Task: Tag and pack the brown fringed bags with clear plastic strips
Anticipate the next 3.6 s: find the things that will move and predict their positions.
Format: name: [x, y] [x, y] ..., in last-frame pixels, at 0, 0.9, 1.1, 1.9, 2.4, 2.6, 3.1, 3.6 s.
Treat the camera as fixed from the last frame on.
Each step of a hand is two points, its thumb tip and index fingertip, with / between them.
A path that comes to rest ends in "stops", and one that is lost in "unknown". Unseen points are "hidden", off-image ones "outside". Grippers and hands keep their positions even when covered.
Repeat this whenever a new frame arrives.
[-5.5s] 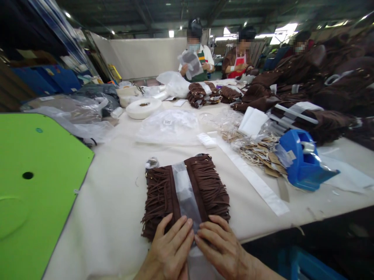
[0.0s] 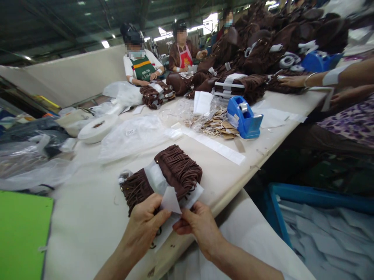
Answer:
clear plastic strip: [164, 191] [167, 198] stops
white foam sheet: [178, 210] hidden hidden [197, 200] stops
left hand: [170, 206]/[172, 211] [172, 220]/[175, 210] stops
right hand: [175, 205]/[174, 206] [199, 193]/[191, 176] [199, 185]/[189, 174] [216, 178]/[209, 175] [210, 172]/[206, 174] [217, 173]/[214, 172] [207, 168]/[195, 165] [216, 168]/[209, 172]

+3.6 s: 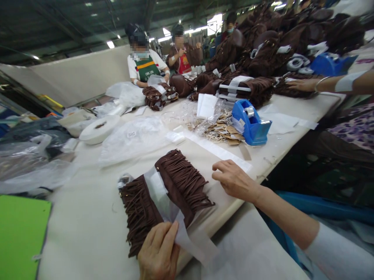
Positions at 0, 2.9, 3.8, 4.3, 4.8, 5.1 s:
brown fringed bag: [164, 199] [157, 202] [158, 204] [159, 204] [152, 208] [157, 204]
clear plastic strip: [168, 209] [161, 209] [167, 213] stops
right hand: [221, 177]/[213, 182] [164, 196]/[163, 202] [186, 230]/[168, 233] [188, 233]/[170, 233] [186, 237]/[169, 232] [186, 237]/[170, 232]

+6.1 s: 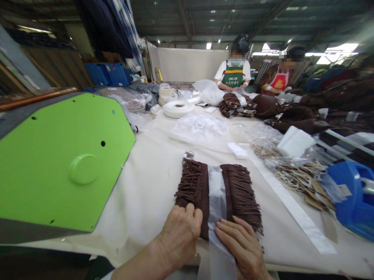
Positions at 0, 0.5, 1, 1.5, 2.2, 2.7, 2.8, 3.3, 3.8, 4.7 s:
left hand: [187, 231]/[196, 225] [156, 222]/[160, 229] [193, 201]/[198, 199] [174, 189]/[180, 187] [173, 182]/[177, 186] [195, 171]/[201, 165] [197, 171]/[200, 172] [181, 168]/[184, 166] [199, 185]/[205, 177] [220, 243]/[227, 237]
right hand: [227, 250]/[215, 232] [232, 248]/[217, 232] [227, 251]/[216, 231] [230, 248]/[217, 231] [229, 243]/[216, 232] [227, 239]/[217, 231] [227, 238]/[218, 232] [225, 241]/[216, 232] [231, 247]/[217, 232] [235, 262]/[221, 257]

